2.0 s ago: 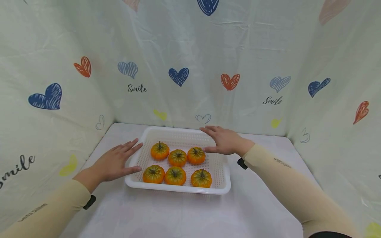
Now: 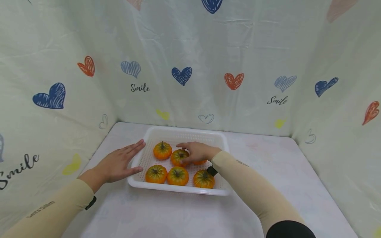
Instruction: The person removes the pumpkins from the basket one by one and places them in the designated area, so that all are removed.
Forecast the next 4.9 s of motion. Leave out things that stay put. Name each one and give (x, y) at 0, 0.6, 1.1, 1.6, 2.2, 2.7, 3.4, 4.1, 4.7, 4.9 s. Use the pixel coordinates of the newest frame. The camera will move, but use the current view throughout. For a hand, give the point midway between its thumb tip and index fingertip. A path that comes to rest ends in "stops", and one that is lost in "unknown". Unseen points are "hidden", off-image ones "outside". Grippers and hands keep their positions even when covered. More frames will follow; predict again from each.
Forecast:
small orange pumpkin: (180, 158) (180, 159) (180, 156) (184, 143) (226, 121) (238, 140) (236, 147) stops
right hand: (176, 156) (177, 159) (177, 158) (179, 143) (221, 119) (236, 138) (234, 146) (234, 146) (237, 147) (240, 147)

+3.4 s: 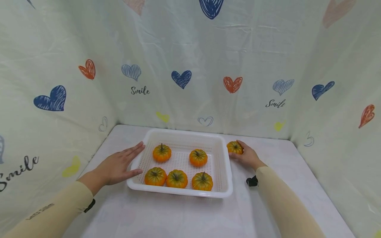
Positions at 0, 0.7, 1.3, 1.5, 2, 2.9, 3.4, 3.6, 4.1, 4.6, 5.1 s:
right hand: (233, 148) (233, 149) (236, 150) (239, 149) (245, 133) (184, 121) (164, 138) (161, 142) (158, 149) (156, 153) (156, 155)

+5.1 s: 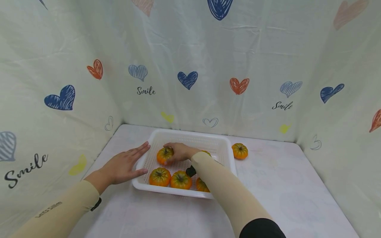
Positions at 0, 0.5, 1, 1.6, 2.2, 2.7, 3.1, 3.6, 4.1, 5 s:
small orange pumpkin: (166, 156) (167, 153) (179, 141) (220, 127) (249, 135) (258, 144) (260, 149) (258, 152) stops
right hand: (161, 155) (163, 152) (174, 141) (217, 126) (246, 134) (256, 143) (260, 149) (257, 150) stops

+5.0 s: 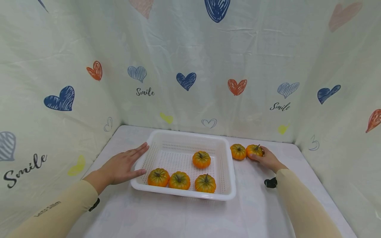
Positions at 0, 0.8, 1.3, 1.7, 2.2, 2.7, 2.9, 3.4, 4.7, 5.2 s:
small orange pumpkin: (202, 160) (202, 160) (202, 160) (202, 160) (202, 160) (202, 160) (202, 160) (195, 160) (193, 159) (194, 150)
right hand: (256, 152) (264, 146) (256, 125) (226, 120) (198, 132) (194, 144) (194, 148) (190, 152) (187, 159) (189, 150)

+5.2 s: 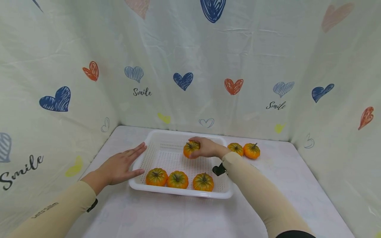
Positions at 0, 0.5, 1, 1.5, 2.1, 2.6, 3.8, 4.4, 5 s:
small orange pumpkin: (192, 149) (197, 142) (201, 139) (210, 136) (228, 134) (241, 136) (267, 143) (272, 147) (273, 149)
right hand: (187, 150) (192, 141) (196, 138) (205, 135) (224, 133) (239, 135) (265, 141) (271, 144) (273, 147)

